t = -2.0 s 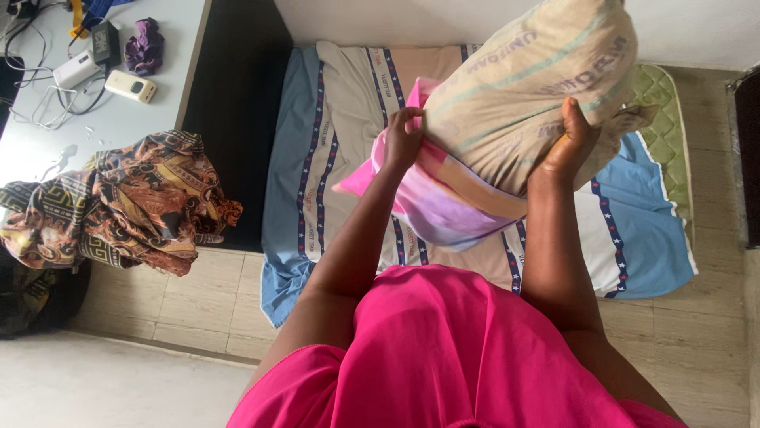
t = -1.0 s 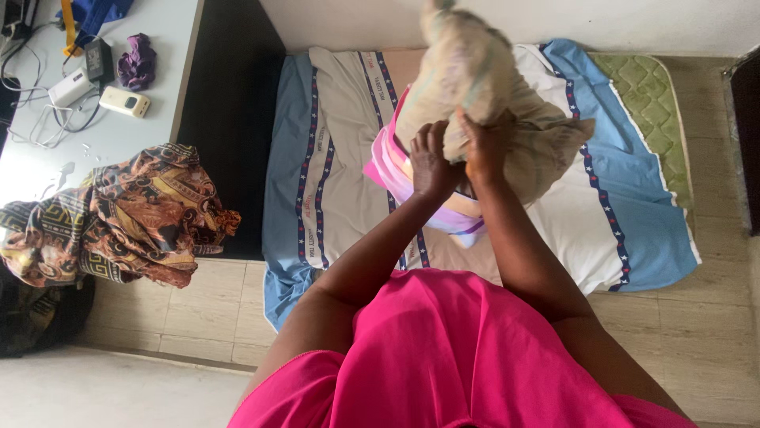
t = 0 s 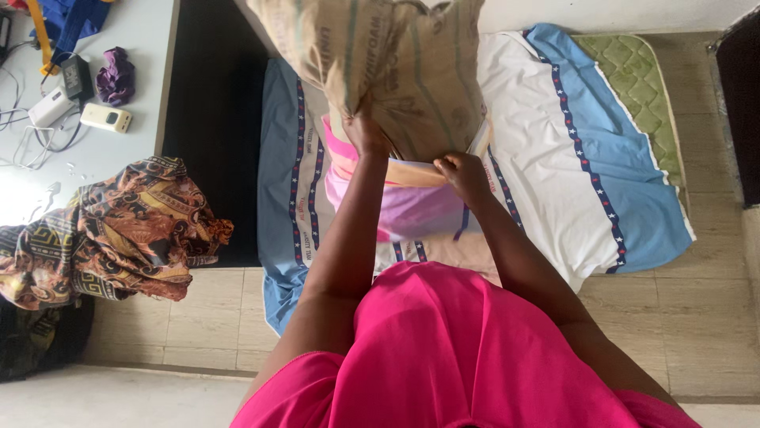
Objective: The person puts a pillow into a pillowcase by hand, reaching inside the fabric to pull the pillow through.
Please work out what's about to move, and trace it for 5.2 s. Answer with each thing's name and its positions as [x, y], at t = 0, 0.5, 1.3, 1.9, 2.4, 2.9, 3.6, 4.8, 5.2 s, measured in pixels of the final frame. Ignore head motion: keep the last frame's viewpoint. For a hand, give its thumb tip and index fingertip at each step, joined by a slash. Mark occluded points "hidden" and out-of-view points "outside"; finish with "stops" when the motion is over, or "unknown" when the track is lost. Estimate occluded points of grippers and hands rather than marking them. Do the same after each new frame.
beige printed pillow: [398, 71] [391, 68] [403, 81] [396, 88] [375, 88] [353, 123] [353, 130] [349, 146] [350, 144]
pink and lilac pillowcase: [416, 202] [411, 194] [441, 214] [471, 205] [496, 175] [496, 187] [478, 189] [492, 140] [492, 141]
left hand: [369, 92]/[355, 85] [350, 93]/[342, 81] [350, 97]/[345, 96] [452, 146]/[404, 113] [427, 142]/[417, 140] [407, 122]/[388, 113] [394, 129]/[379, 119] [376, 126]/[361, 120] [377, 127]/[361, 121]
right hand: [437, 162]/[443, 166] [475, 123]/[480, 119] [492, 69]/[497, 71] [463, 75]/[469, 77] [411, 117]/[420, 121] [439, 125]/[447, 121] [465, 140]/[463, 129] [469, 141]/[458, 133] [463, 134]/[467, 137]

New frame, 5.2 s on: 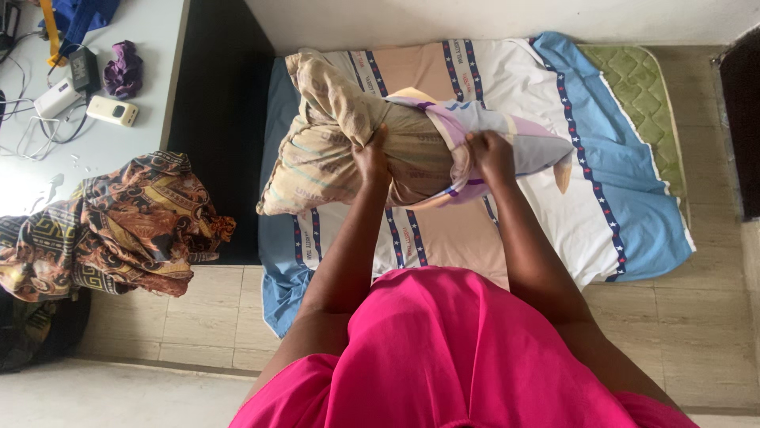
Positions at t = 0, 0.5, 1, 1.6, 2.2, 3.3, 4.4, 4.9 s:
beige printed pillow: [356, 143] [353, 137] [352, 132] [363, 127] [351, 151] [348, 147] [342, 142] [359, 103]
pink and lilac pillowcase: [499, 143] [502, 161] [483, 185] [476, 191] [498, 134] [494, 94] [488, 115] [509, 154]
left hand: [384, 127]/[367, 120] [394, 128]/[377, 116] [391, 131]/[377, 122] [387, 126]/[375, 115] [371, 124]/[359, 125] [348, 108]/[357, 105] [397, 111]/[390, 113] [441, 98]/[430, 87]
right hand: [469, 135]/[473, 138] [445, 110]/[450, 104] [470, 117]/[466, 117] [480, 117]/[474, 110] [452, 148]/[465, 152] [477, 160]/[482, 159] [401, 160]/[429, 113] [452, 118]/[463, 101]

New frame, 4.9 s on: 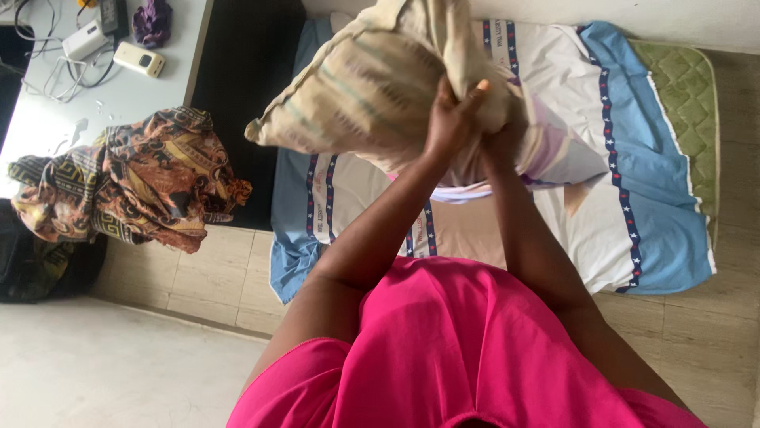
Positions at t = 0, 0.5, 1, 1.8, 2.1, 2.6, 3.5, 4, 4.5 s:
beige printed pillow: [392, 83] [470, 88] [470, 83] [502, 84] [500, 81] [492, 65] [533, 74] [553, 112] [551, 116]
pink and lilac pillowcase: [540, 155] [495, 204] [482, 197] [462, 198] [441, 203] [347, 154] [378, 137] [374, 140] [385, 135]
left hand: [480, 88]/[469, 75] [397, 176]/[396, 177] [394, 168]/[386, 153] [400, 100]/[387, 83] [400, 72]/[405, 82] [412, 36]/[420, 45] [513, 129]/[503, 130] [485, 145]/[482, 115] [451, 137]/[449, 130]
right hand: [485, 110]/[500, 93] [545, 100]/[565, 85] [567, 93]/[581, 75] [601, 94]/[587, 78] [592, 99]/[576, 83] [519, 120]/[530, 108] [515, 133]/[509, 130] [484, 130]/[486, 123] [481, 140]/[527, 131]

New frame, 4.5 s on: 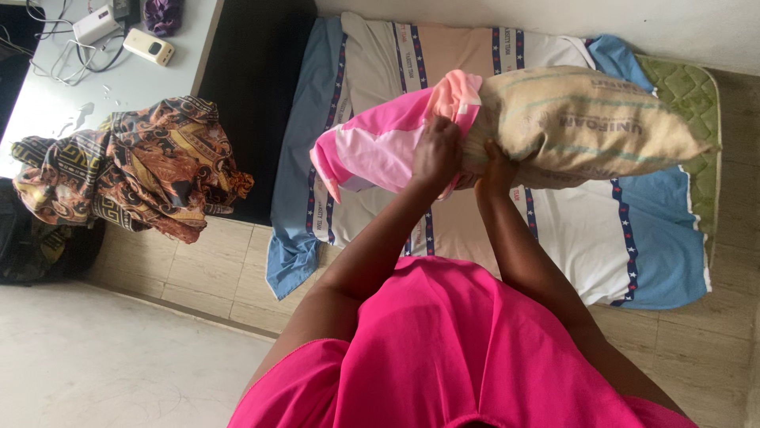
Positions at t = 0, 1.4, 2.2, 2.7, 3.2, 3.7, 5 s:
beige printed pillow: [558, 125] [565, 143] [564, 145] [565, 141] [566, 133] [565, 124] [558, 155]
pink and lilac pillowcase: [392, 137] [409, 125] [407, 125] [398, 136] [387, 140] [388, 162] [404, 105]
left hand: [457, 142]/[456, 134] [432, 144]/[431, 137] [436, 136]/[430, 128] [421, 125]/[417, 126] [448, 123]/[431, 101] [398, 108]/[407, 111] [409, 133]/[405, 125]
right hand: [487, 146]/[533, 139] [507, 141]/[513, 138] [510, 143]/[515, 136] [512, 146]/[521, 138] [502, 147]/[516, 139] [511, 151]/[530, 141] [519, 145]/[523, 138]

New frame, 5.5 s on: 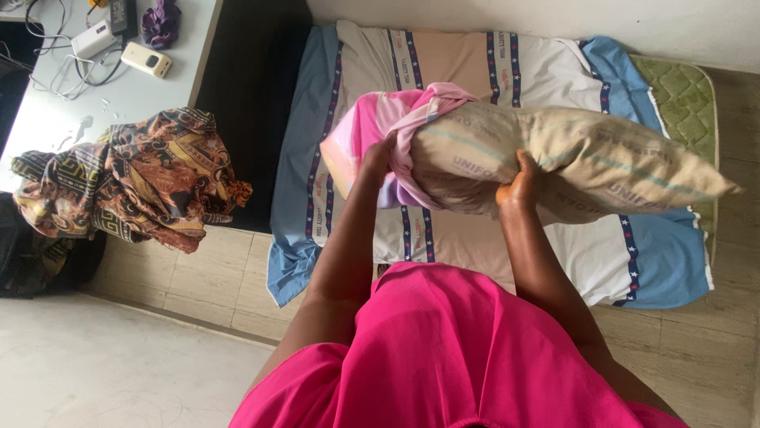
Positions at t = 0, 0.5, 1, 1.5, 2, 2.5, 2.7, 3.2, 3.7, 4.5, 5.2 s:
beige printed pillow: [552, 160] [558, 149] [564, 129] [561, 143] [556, 143] [553, 145] [554, 148] [504, 153] [505, 144] [526, 180] [529, 164]
pink and lilac pillowcase: [380, 133] [386, 126] [402, 160] [394, 172] [381, 118] [374, 132] [377, 136] [348, 147] [350, 136] [391, 123] [407, 120]
left hand: [395, 132]/[401, 138] [426, 124]/[405, 103] [382, 122]/[381, 126] [404, 121]/[372, 112] [449, 160]/[393, 134] [447, 148]/[454, 136] [453, 143]/[456, 131] [456, 117]/[451, 116] [475, 135]/[468, 131] [460, 162]/[437, 122] [430, 132]/[419, 119]
right hand: [524, 151]/[525, 142] [512, 150]/[519, 141] [532, 148]/[540, 136] [534, 145]/[534, 136] [537, 132]/[538, 123] [519, 133]/[520, 125] [524, 134]/[523, 126] [459, 155]/[472, 147] [449, 150]/[459, 139] [500, 128]/[515, 151] [522, 123]/[527, 142]

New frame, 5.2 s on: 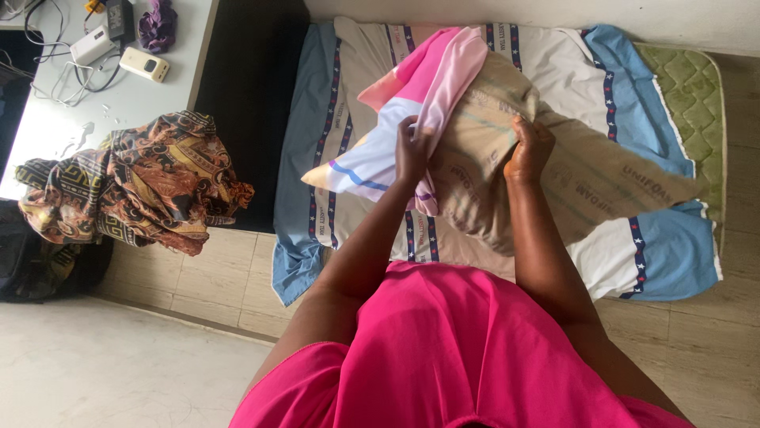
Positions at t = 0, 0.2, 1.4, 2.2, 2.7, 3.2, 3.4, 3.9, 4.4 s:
beige printed pillow: [528, 160] [528, 161] [516, 150] [513, 143] [505, 148] [501, 153] [500, 158] [482, 164] [466, 169]
pink and lilac pillowcase: [404, 119] [403, 108] [433, 83] [435, 71] [437, 71] [439, 78] [434, 82] [412, 90] [395, 119]
left hand: [428, 131]/[417, 118] [440, 150]/[419, 119] [426, 160]/[392, 140] [408, 146]/[405, 142] [403, 137]/[407, 141] [424, 140]/[415, 132] [427, 140]/[416, 127] [438, 118]/[434, 109] [439, 127]/[435, 124]
right hand: [520, 120]/[526, 139] [522, 118]/[524, 133] [552, 107]/[549, 101] [577, 99]/[573, 88] [584, 101]/[580, 91] [582, 106]/[576, 93] [583, 107]/[576, 94] [522, 110]/[524, 107] [430, 173]/[458, 133]

